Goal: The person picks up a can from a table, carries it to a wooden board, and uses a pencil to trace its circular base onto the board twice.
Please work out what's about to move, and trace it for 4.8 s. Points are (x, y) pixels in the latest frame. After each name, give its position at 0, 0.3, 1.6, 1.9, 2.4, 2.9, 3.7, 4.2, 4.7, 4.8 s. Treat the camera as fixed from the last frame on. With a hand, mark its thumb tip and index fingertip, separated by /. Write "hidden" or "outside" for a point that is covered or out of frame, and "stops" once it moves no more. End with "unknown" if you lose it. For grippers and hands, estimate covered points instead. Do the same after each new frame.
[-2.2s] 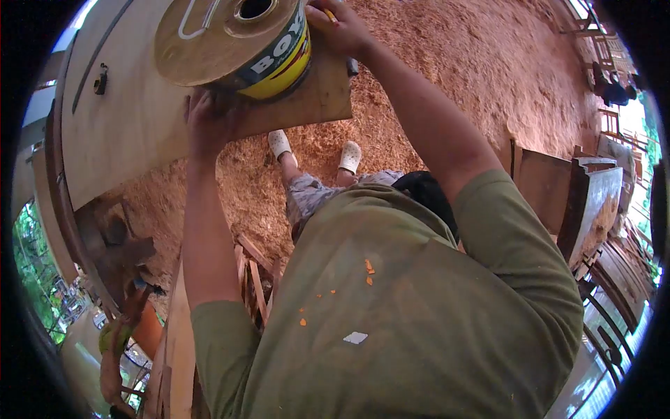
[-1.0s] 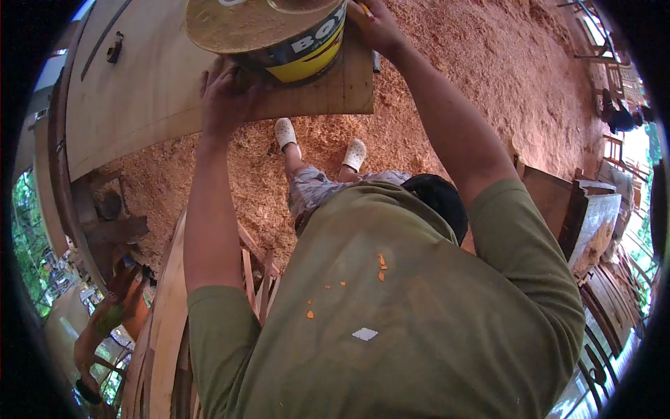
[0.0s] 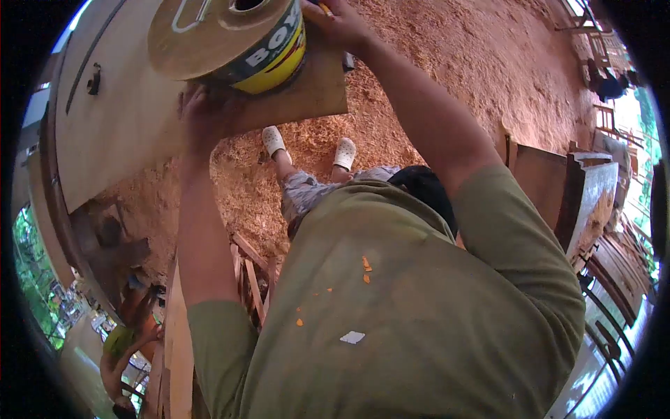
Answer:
large gold can with green and yellow label: (232, 38) (232, 37) (232, 37) (233, 35) (235, 38) (236, 35) (260, 39) stops
yellow pencil: (325, 9) (325, 10) (325, 9) (324, 8) (327, 7) (329, 6) (388, 121) (325, 84) stops
left hand: (237, 98)/(226, 89) (238, 98)/(227, 84) (237, 96)/(221, 83) (235, 94)/(222, 81) (238, 96)/(224, 80) (237, 97)/(218, 81) (263, 2)/outside (274, 24)/outside (276, 26)/outside (276, 25)/outside
right hand: (300, 3)/(300, 8) (298, 4)/(300, 10) (297, 2)/(297, 6) (297, 1)/(296, 5) outside/(294, 7) outside/(302, 1) (383, 118)/(378, 109) (317, 83)/(324, 76) stops

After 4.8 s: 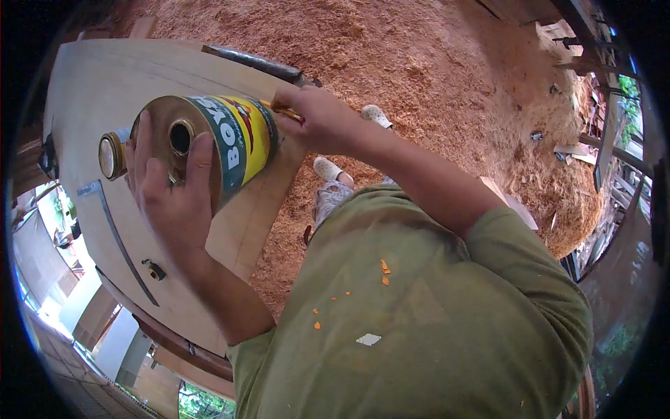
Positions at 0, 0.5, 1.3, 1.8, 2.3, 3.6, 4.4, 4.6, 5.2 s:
large gold can with green and yellow label: (210, 148) (209, 147) (199, 151) (186, 171) (182, 175) (203, 147) (201, 149) (199, 150) (187, 156)
yellow pencil: (283, 110) (289, 122) (287, 169) (285, 181) (282, 194) (274, 99) (281, 109) (291, 132) (387, 123)
left hand: (206, 134)/(168, 124) (205, 135)/(169, 125) (210, 135)/(176, 141) (211, 136)/(177, 131) (204, 134)/(173, 135) (210, 136)/(174, 135) (211, 138)/(176, 147) (210, 137)/(177, 154) (144, 177)/(142, 177)
right hand: (277, 119)/(276, 107) (289, 133)/(286, 122) (291, 186)/(289, 173) (288, 190)/(285, 179) (283, 201)/(282, 190) (267, 110)/(267, 105) (276, 115)/(272, 104) (287, 142)/(282, 129) (352, 117)/(347, 100)

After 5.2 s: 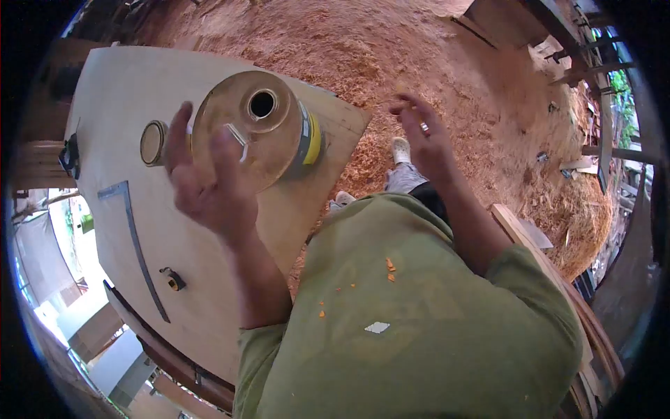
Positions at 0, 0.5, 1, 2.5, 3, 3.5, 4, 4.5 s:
large gold can with green and yellow label: (258, 131) (258, 131) (258, 137) (265, 147) (270, 145) (278, 142) (292, 137) (292, 136)
yellow pencil: (422, 124) (354, 122) (258, 64) hidden hidden hidden hidden hidden
left hand: (230, 124)/(220, 130) (248, 207)/(226, 199) (315, 171)/(273, 170) (316, 169)/(283, 176) (319, 163)/(288, 173) (327, 164)/(297, 174) (342, 163)/(321, 174) (341, 166)/(324, 179)
right hand: (395, 118)/(388, 107) (365, 152)/(352, 131) (246, 79)/(237, 69) (225, 103)/(220, 113) (231, 97)/(231, 109) (248, 88)/(243, 102) (259, 88)/(254, 97) (261, 85)/(258, 99)

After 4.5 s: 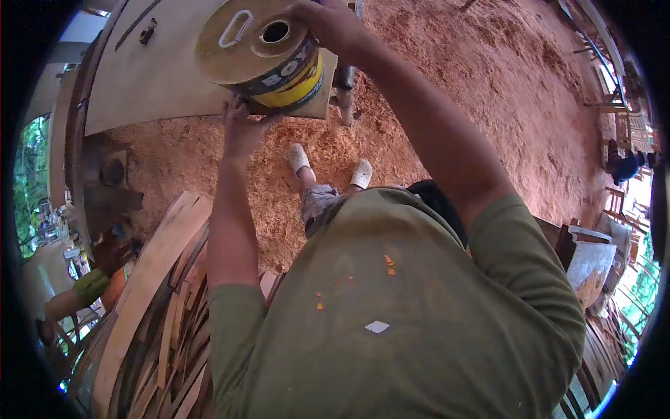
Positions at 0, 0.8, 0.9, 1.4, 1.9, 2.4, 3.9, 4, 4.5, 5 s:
large gold can with green and yellow label: (263, 54) (269, 59) (269, 59) (269, 58) (269, 59) (268, 53) (288, 53) (285, 53) (270, 58) (270, 57)
left hand: (279, 118)/(263, 109) (280, 117)/(268, 110) (281, 117)/(269, 110) (279, 117)/(267, 110) (279, 118)/(268, 107) (274, 120)/(263, 104) (284, 115)/(269, 87) (283, 118)/(269, 86) (284, 119)/(275, 92) (286, 121)/(274, 86)
right hand: (293, 6)/(293, 14) (304, 10)/(304, 14) (306, 11)/(304, 18) (303, 9)/(310, 11) (304, 3)/(310, 11) (369, 59)/(371, 66) (340, 118)/(339, 81) (340, 116)/(342, 81) (334, 123)/(335, 88) (335, 119)/(333, 83)

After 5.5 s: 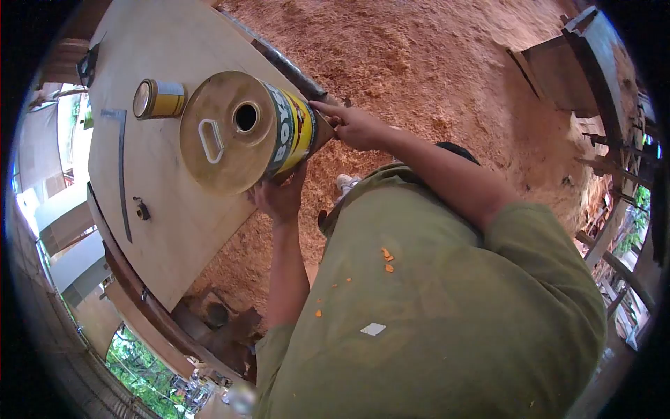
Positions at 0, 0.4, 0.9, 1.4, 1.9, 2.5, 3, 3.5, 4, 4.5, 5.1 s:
large gold can with green and yellow label: (247, 132) (247, 131) (245, 157) (245, 166) (248, 152) (262, 138) (259, 142) (255, 142) (247, 143) (247, 137) (249, 135)
left hand: (306, 163)/(268, 151) (307, 162)/(274, 150) (308, 170)/(282, 151) (306, 175)/(282, 155) (309, 171)/(282, 159) (311, 166)/(280, 156) (310, 168)/(276, 158) (309, 167)/(277, 157) (309, 162)/(281, 153) (305, 161)/(289, 159) (306, 161)/(284, 156)

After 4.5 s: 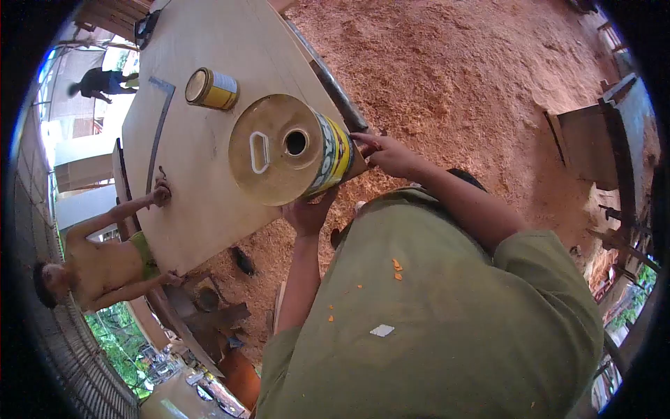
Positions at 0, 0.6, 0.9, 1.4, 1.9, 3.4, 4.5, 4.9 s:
large gold can with green and yellow label: (288, 150) (291, 149) (289, 151) (290, 153) (293, 150) (310, 139) (308, 136) (292, 147)
left hand: (336, 185)/(321, 180) (336, 185)/(318, 176) (337, 185)/(319, 174) (335, 185)/(322, 181) (335, 184)/(317, 176) (332, 187)/(310, 178) (335, 189)/(303, 174) (335, 185)/(320, 177)

